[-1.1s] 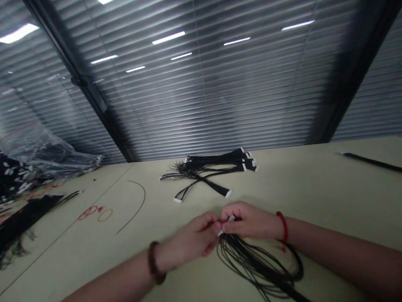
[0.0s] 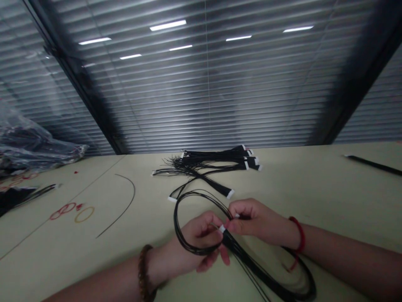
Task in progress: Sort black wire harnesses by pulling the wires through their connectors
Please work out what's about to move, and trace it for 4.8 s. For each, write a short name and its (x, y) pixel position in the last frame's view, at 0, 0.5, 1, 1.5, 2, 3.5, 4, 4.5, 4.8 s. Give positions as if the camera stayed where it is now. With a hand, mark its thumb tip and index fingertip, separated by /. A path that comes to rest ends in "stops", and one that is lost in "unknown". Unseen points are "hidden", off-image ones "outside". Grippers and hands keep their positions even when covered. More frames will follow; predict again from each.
black wire harness with white connectors: (229, 240) (230, 245) (222, 242) (215, 241) (218, 242) (214, 240) (216, 238) (219, 242) (218, 238)
left hand: (229, 230)/(223, 232) (231, 241)/(227, 241) (224, 224)/(224, 222) (214, 228)/(215, 212) (214, 234)/(217, 218) (213, 223)/(217, 216) (215, 228)/(219, 216) (220, 234)/(224, 225) (220, 224)/(220, 217)
right hand: (226, 225)/(228, 228) (226, 226)/(223, 228) (228, 216)/(228, 213) (229, 238)/(254, 259) (234, 244)/(232, 254) unknown

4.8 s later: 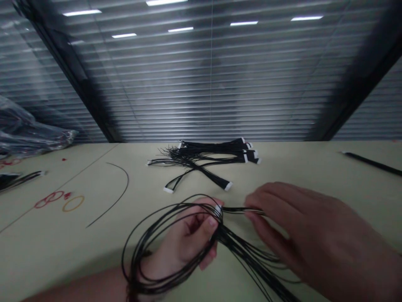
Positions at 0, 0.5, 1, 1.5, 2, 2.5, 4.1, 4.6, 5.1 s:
left hand: (224, 218)/(222, 209) (223, 216)/(220, 207) (227, 227)/(228, 214) (222, 218)/(221, 210) (219, 221)/(221, 207) (217, 223)/(221, 209) (220, 219)/(215, 206) (217, 213)/(215, 203) (214, 217)/(215, 205)
right hand: (256, 223)/(256, 229) (236, 233)/(237, 250) (239, 236)/(238, 247) (327, 184)/(310, 204) (281, 191)/(289, 207) (263, 229)/(274, 243) (239, 232)/(251, 255) (307, 165)/(302, 191) (268, 212)/(281, 229)

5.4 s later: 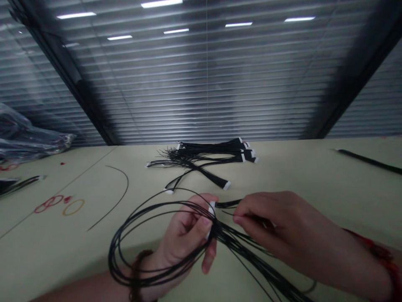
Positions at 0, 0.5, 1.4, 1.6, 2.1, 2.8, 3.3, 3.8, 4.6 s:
black wire harness with white connectors: (217, 229) (218, 232) (216, 227) (216, 225) (214, 224) (216, 228) (223, 240) (225, 243) (216, 228)
left hand: (214, 220)/(217, 204) (215, 224)/(220, 208) (217, 212)/(215, 203) (220, 214)/(215, 204) (214, 210)/(214, 204) (215, 220)/(217, 204) (221, 226)/(223, 214) (222, 228)/(226, 220) (214, 216)/(213, 205)
right hand: (240, 218)/(243, 230) (240, 218)/(241, 229) (236, 232)/(252, 252) (225, 224)/(239, 242) unknown

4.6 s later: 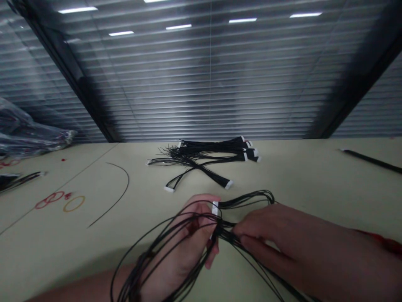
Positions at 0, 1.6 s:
right hand: (242, 235)/(246, 256) (257, 214)/(268, 232)

